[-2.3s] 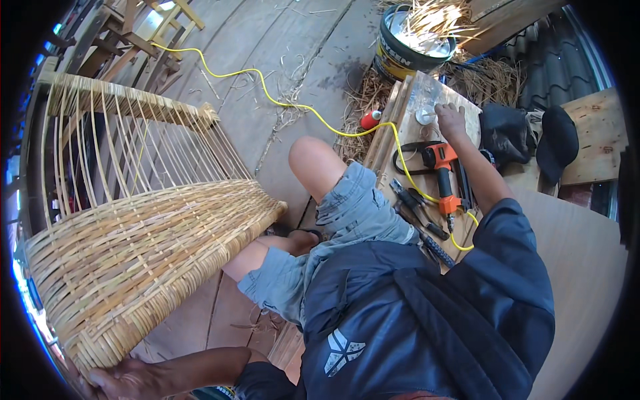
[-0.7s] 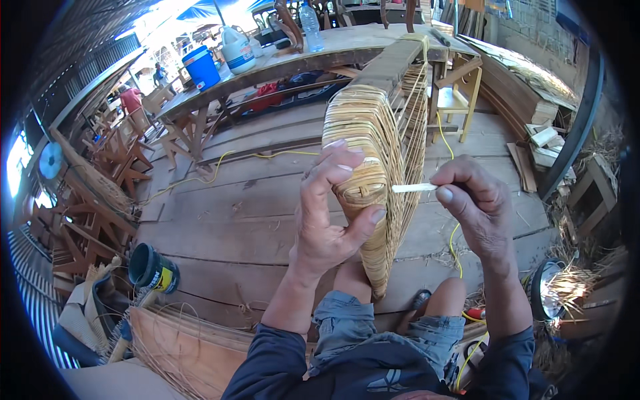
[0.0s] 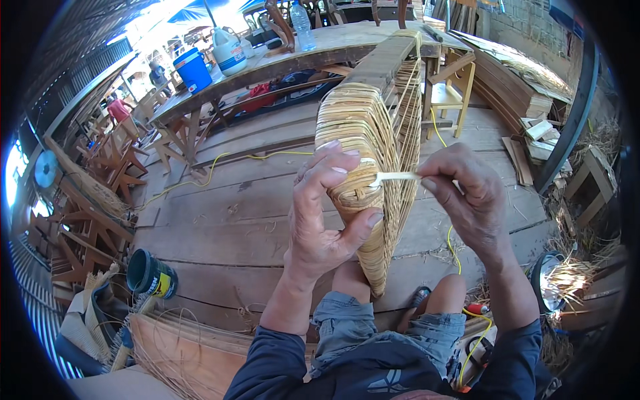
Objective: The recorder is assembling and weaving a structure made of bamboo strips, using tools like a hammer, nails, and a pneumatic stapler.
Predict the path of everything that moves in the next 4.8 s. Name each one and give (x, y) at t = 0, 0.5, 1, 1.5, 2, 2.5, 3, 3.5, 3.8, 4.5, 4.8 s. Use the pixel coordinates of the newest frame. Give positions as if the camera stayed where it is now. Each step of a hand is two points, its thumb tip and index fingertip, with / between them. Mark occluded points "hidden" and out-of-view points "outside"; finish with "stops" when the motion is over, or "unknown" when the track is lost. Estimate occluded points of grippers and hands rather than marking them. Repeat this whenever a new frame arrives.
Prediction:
woven bamboo frame: (378, 155) (395, 161) (406, 203) (400, 204) (394, 201) (405, 189) (381, 166) (368, 144) (366, 146) (366, 141) (366, 138)
small bamboo glue stick: (398, 177) (500, 188) (512, 276) (509, 316) (506, 337) (516, 302) (524, 219) (399, 184) (396, 185) (391, 185) (377, 183)
left hand: (375, 210)/(341, 174) (378, 215)/(376, 183) (307, 175)/(281, 137) (296, 176)/(271, 138) (290, 175)/(258, 139) (334, 197)/(290, 151) (374, 220)/(329, 163) (382, 218)/(350, 162) stops
right hand: (426, 185)/(426, 172) (511, 206)/(510, 198) (520, 336)/(520, 336) (512, 339)/(511, 339) (510, 339)/(506, 341) (512, 348)/(508, 350) (529, 235)/(524, 231) (429, 192)/(421, 181) (434, 190)/(429, 179) (426, 194)/(420, 182) (417, 185)/(407, 170)

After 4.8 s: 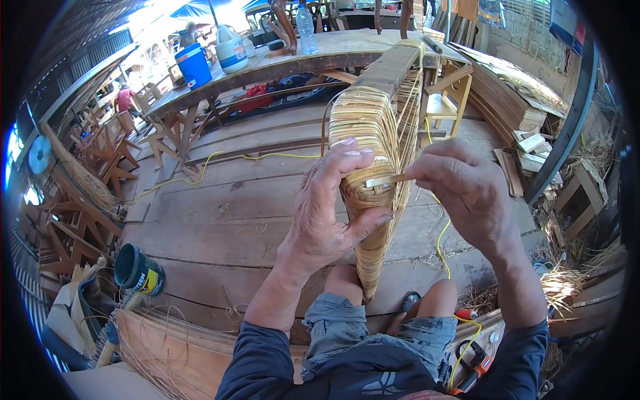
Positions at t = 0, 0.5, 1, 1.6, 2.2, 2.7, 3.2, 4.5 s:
woven bamboo frame: (377, 138) (379, 139) (388, 139) (405, 173) (404, 211) (396, 173) (385, 143) (398, 213)
small bamboo glue stick: (386, 180) (383, 179) (450, 137) (472, 176) (501, 339) hidden hidden hidden
left hand: (387, 216)/(364, 158) (386, 216)/(363, 159) (373, 214)/(389, 178) (369, 219)/(355, 169) (319, 177)/(325, 140) (367, 229)/(340, 192) (373, 218)/(364, 180) (322, 176)/(330, 148)
right hand: (423, 183)/(415, 169) (422, 174)/(414, 163) (473, 154)/(474, 141) (491, 191)/(491, 181) (505, 344)/(505, 344) (475, 238)/(475, 221) (397, 183)/(393, 171) (426, 378)/(428, 379)

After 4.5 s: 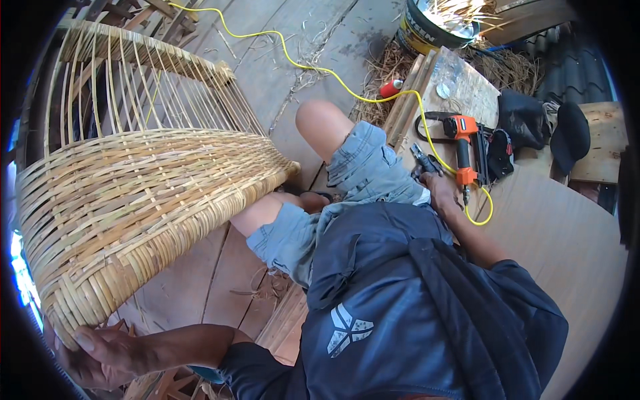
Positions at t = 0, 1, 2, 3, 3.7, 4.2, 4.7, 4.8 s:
woven bamboo frame: (145, 170) (41, 290) hidden (30, 273) hidden (28, 263) stops
dark metal hammer: (430, 170) (291, 101) (46, 152) (38, 152) (68, 239) hidden (48, 224) (30, 150)
left hand: (73, 334)/(51, 324) (59, 310)/(51, 309) (89, 303)/(70, 324) (84, 311)/(66, 322) (85, 314)/(61, 322) (87, 314)/(62, 313) stops
right hand: (419, 183)/(422, 180) (317, 176)/(306, 139) (71, 201)/(83, 140) (95, 187)/(42, 151) (122, 246)/(80, 215) unknown

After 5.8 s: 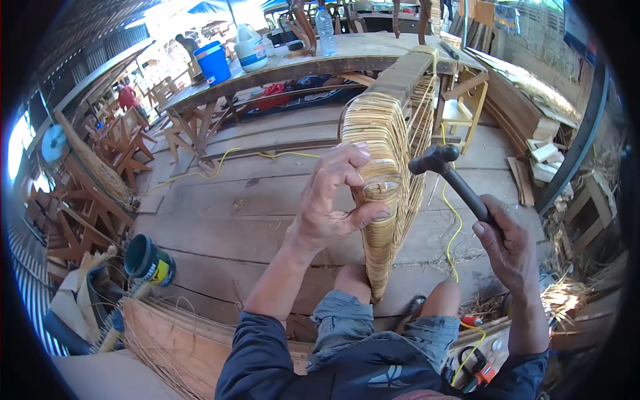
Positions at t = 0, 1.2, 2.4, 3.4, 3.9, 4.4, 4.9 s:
woven bamboo frame: (392, 148) (407, 209) (405, 214) (399, 219) (387, 149) stops
dark metal hammer: (458, 185) (442, 381) (447, 377) stops
left hand: (384, 210)/(366, 175) (353, 220)/(305, 193) (379, 246)/(343, 217) (384, 252)/(341, 225) (365, 267)/(353, 251) (391, 291)/(389, 285) (381, 285)/(383, 288)
right hand: (474, 230)/(477, 205) (420, 392)/(426, 396) (470, 368)/(472, 368) (434, 354)/(438, 349) (439, 285)/(440, 280) (401, 293)/(398, 283) (390, 288)/(388, 276)

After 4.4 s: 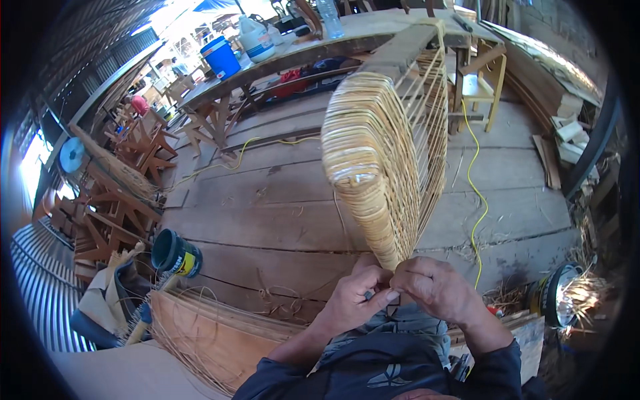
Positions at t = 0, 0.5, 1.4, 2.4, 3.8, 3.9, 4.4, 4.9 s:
woven bamboo frame: (385, 135) (385, 135) (385, 135) (385, 135) (415, 140) (413, 142) (396, 168) (392, 170)
left hand: (393, 289)/(392, 283) (382, 283)/(385, 286) (379, 277)/(381, 285) (391, 280)/(394, 279) (388, 178)/(400, 167) (384, 182)/(398, 172) (294, 103)/(318, 103) (296, 107)/(318, 100)
right hand: (402, 293)/(397, 284) (391, 287)/(387, 275) (391, 289)/(388, 275) (396, 284)/(401, 275) (497, 276)/(494, 274) (498, 284)/(494, 282) (493, 342)/(493, 340) (442, 376)/(443, 378)

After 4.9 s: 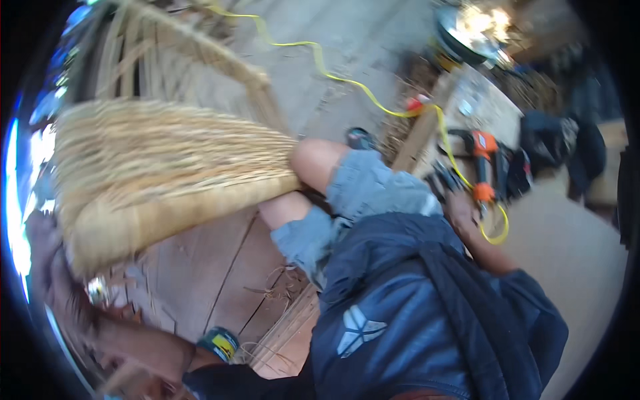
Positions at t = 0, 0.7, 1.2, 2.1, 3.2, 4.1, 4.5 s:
woven bamboo frame: (180, 140) (124, 117) (116, 127) (118, 124) (122, 120) (125, 130) (120, 133)
dark metal hammer: (450, 185) (313, 116) hidden hidden hidden hidden hidden
left hand: (63, 241)/(60, 223) (100, 210)/(96, 197) (99, 215)/(95, 202) (106, 209)/(99, 193) (104, 212)/(100, 191) (78, 211)/(67, 183) (73, 214)/(59, 185)
right hand: (449, 201)/(452, 201) (388, 127)/(356, 99) (222, 100)/(191, 38) (114, 172)/(177, 68) (119, 132)/(155, 66) (111, 171)/(139, 74) (105, 139)/(141, 72)

